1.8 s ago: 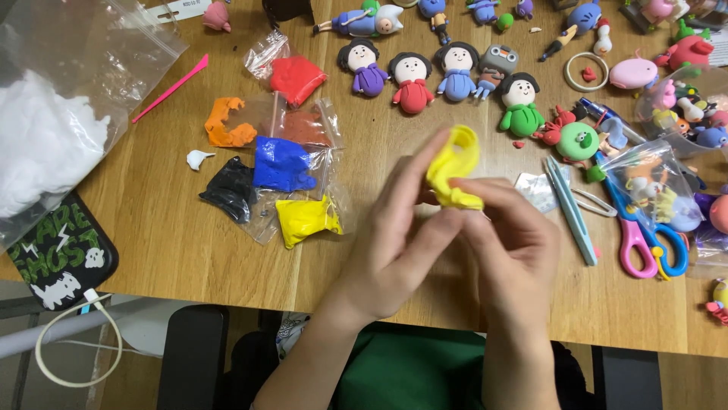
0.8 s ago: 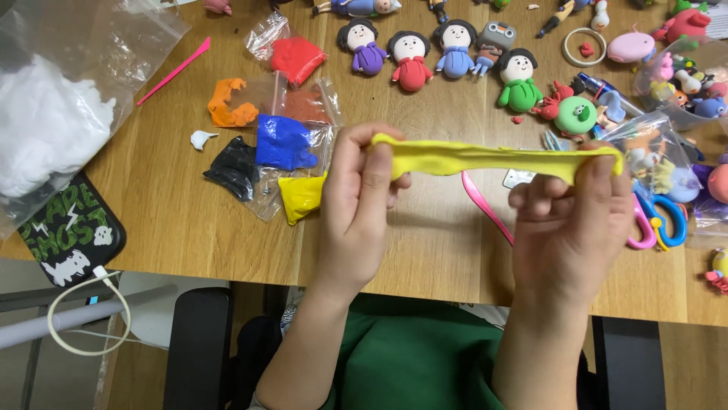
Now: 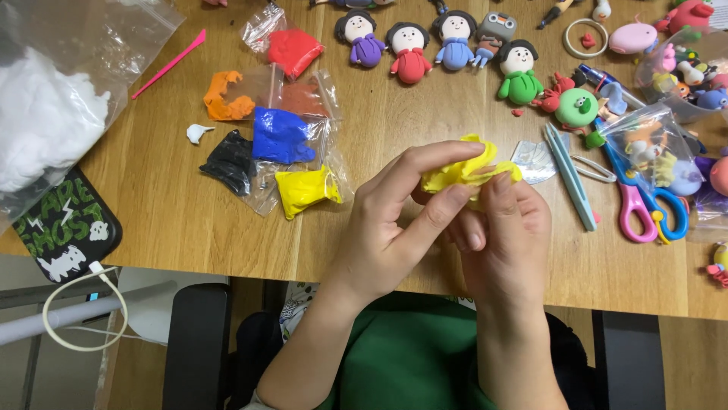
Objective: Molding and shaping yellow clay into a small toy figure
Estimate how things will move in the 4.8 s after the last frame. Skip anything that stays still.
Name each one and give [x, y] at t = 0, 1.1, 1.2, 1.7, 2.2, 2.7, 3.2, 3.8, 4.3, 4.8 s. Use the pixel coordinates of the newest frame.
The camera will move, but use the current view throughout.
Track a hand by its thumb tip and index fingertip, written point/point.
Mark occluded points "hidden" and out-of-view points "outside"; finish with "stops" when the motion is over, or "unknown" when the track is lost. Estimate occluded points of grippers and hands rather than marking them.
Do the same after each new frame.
left hand: [462, 193]/[473, 154] [457, 195]/[448, 167] [446, 187]/[445, 169] [441, 187]/[443, 180] [437, 182]/[439, 180] [437, 185]/[438, 182] [441, 185]/[443, 182] [442, 190]/[448, 179] [432, 181]/[433, 175] [423, 182]/[416, 185]
right hand: [503, 178]/[466, 193] [488, 186]/[470, 179] [483, 190]/[462, 174] [473, 193]/[460, 182] [468, 190]/[452, 183] [474, 191]/[454, 186] [480, 191]/[457, 185] [484, 189]/[461, 184] [477, 190]/[453, 179] [471, 188]/[466, 181]

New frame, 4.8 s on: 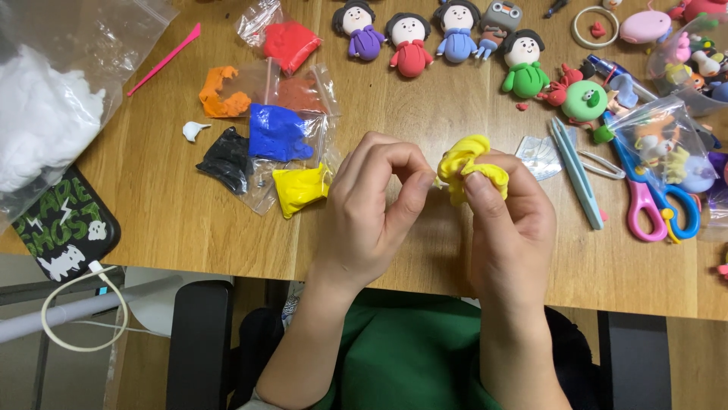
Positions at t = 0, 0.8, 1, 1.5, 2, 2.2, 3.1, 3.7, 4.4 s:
yellow clay lump: [469, 166] [468, 181] [469, 180] [472, 180] [452, 157] [421, 163] [483, 226] hidden hidden
left hand: [426, 173]/[419, 176] [418, 167]/[444, 172] [411, 164]/[441, 165] [425, 169]/[436, 167] [453, 173]/[445, 111] [441, 165]/[443, 109] [446, 295]/[487, 153] [370, 126]/[442, 63] [416, 227]/[489, 152]
right hand: [476, 179]/[470, 172] [461, 176]/[466, 151] [469, 175]/[471, 151] [476, 173]/[479, 135] [457, 192]/[457, 117] [470, 189]/[446, 123] [459, 175]/[543, 71] [421, 358]/[387, 139] [484, 96]/outside

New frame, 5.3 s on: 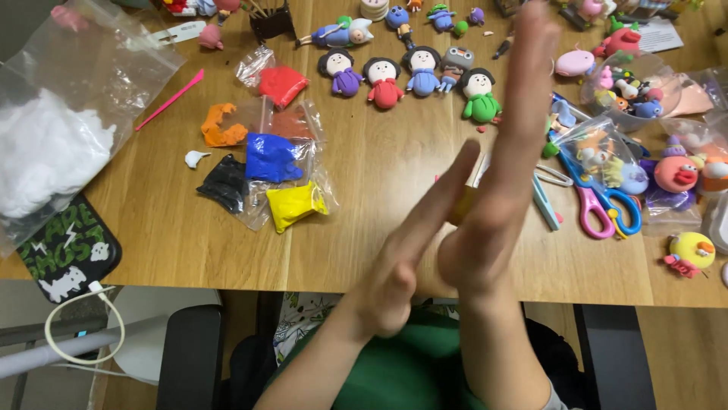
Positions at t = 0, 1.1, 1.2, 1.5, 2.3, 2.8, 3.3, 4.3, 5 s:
yellow clay lump: [463, 205] [394, 198] [395, 202] [418, 215] [426, 212] [456, 179] [419, 203] [405, 203] [373, 240]
left hand: [400, 270]/[465, 158] [394, 193]/[383, 225] [392, 195]/[391, 227] [401, 194]/[396, 244] [439, 233]/[426, 203] [391, 213]/[397, 196] [395, 205]/[410, 233] [396, 200]/[403, 159] [307, 178]/[344, 92]
right hand: [507, 229]/[532, 40] [384, 229]/[408, 170] [384, 232]/[405, 181] [419, 209]/[425, 206] [438, 192]/[422, 196] [563, 189]/[537, 140] [413, 202]/[424, 191] [402, 209]/[389, 158] [407, 242]/[413, 98]

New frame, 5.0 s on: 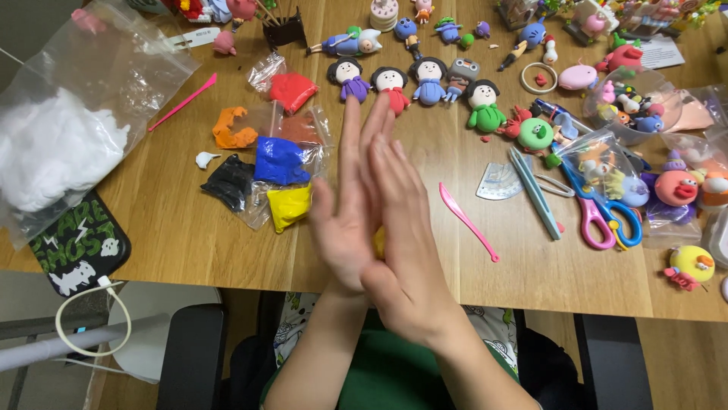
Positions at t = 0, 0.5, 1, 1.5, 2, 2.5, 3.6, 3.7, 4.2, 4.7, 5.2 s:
yellow clay lump: [380, 241] [391, 214] [435, 246] [423, 223] [372, 234] [421, 200] [405, 220] [403, 218] [394, 220] [392, 214] [392, 214]
small bag of yellow clay: [290, 206] [290, 206] [290, 206] [290, 206] [290, 206] [290, 206] [290, 206] [290, 206] [318, 223] [340, 236] [340, 241]
pink plastic sculpting knife: [469, 222] [469, 222] [469, 222] [469, 222] [469, 222] hidden hidden hidden hidden [460, 206] [450, 203]
left hand: [318, 180]/[354, 99] [318, 190]/[372, 95] [433, 227]/[480, 188] [433, 229]/[447, 202] [359, 198]/[356, 230] [399, 207]/[400, 204] [356, 235]/[345, 200] [335, 225]/[318, 186] [349, 240]/[326, 180] [374, 254]/[355, 210] [379, 261]/[366, 204]
right hand: [415, 243]/[423, 107] [412, 274]/[418, 130] [512, 240]/[536, 84] [506, 178]/[487, 144] [359, 276]/[380, 208] [423, 213]/[433, 174] [427, 206]/[430, 185] [424, 206]/[427, 186] [419, 205]/[418, 185] [461, 206]/[458, 201] [463, 211]/[469, 209]

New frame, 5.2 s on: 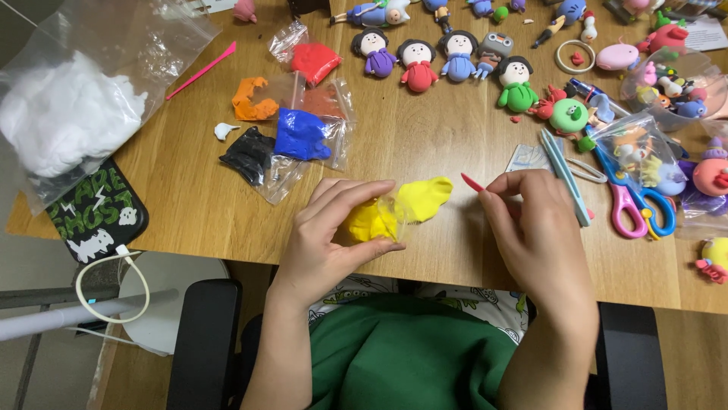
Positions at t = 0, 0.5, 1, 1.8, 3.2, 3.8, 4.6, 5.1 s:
small bag of yellow clay: [373, 221] [381, 232] [387, 232] [380, 224] [363, 212] [328, 190] [378, 217] [383, 214]
pink plastic sculpting knife: [478, 188] [445, 225] [435, 233] [425, 219] [479, 199] [436, 219] [448, 250] [424, 242]
left hand: [401, 245]/[390, 186] [411, 258]/[408, 190] [389, 226]/[411, 191] [370, 212]/[389, 188] [396, 254]/[367, 169] [354, 208]/[319, 145] [390, 242]/[391, 176] [397, 234]/[401, 179]
right hand: [487, 197]/[493, 195] [431, 227]/[423, 218] [435, 230]/[426, 231] [439, 217]/[432, 215] [488, 198]/[480, 174] [449, 230]/[442, 222] [436, 250]/[427, 237] [431, 264]/[419, 249]

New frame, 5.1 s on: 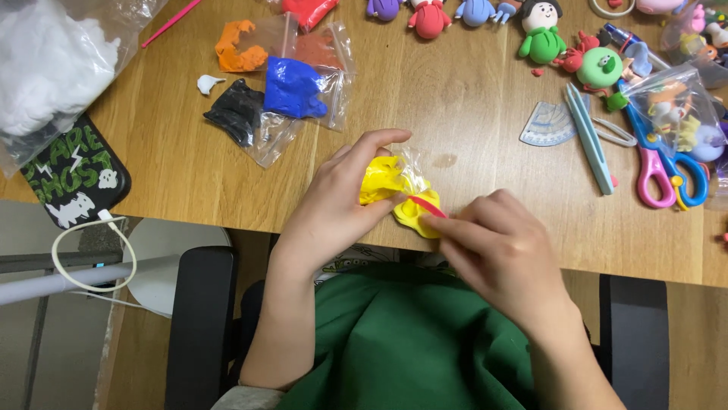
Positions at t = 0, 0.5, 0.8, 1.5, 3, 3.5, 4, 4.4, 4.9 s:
yellow clay lump: [419, 214] [419, 214] [419, 214] [419, 214] [588, 93] outside outside outside outside
small bag of yellow clay: [387, 179] [388, 179] [387, 179] [373, 169] [318, 135] [318, 135] [318, 135] hidden hidden
pink plastic sculpting knife: [432, 210] [430, 216] [466, 239] [523, 185] [470, 194] stops
left hand: [402, 201]/[408, 140] [394, 201]/[408, 146] [395, 200]/[408, 145] [404, 189]/[387, 134] [547, 95]/[613, 37] unknown
right hand: [438, 234]/[426, 218] [444, 243]/[429, 221] [470, 242]/[452, 228] [509, 194]/[502, 191] [548, 123]/[582, 61] outside outside [538, 30]/[532, 26] outside/[520, 22]

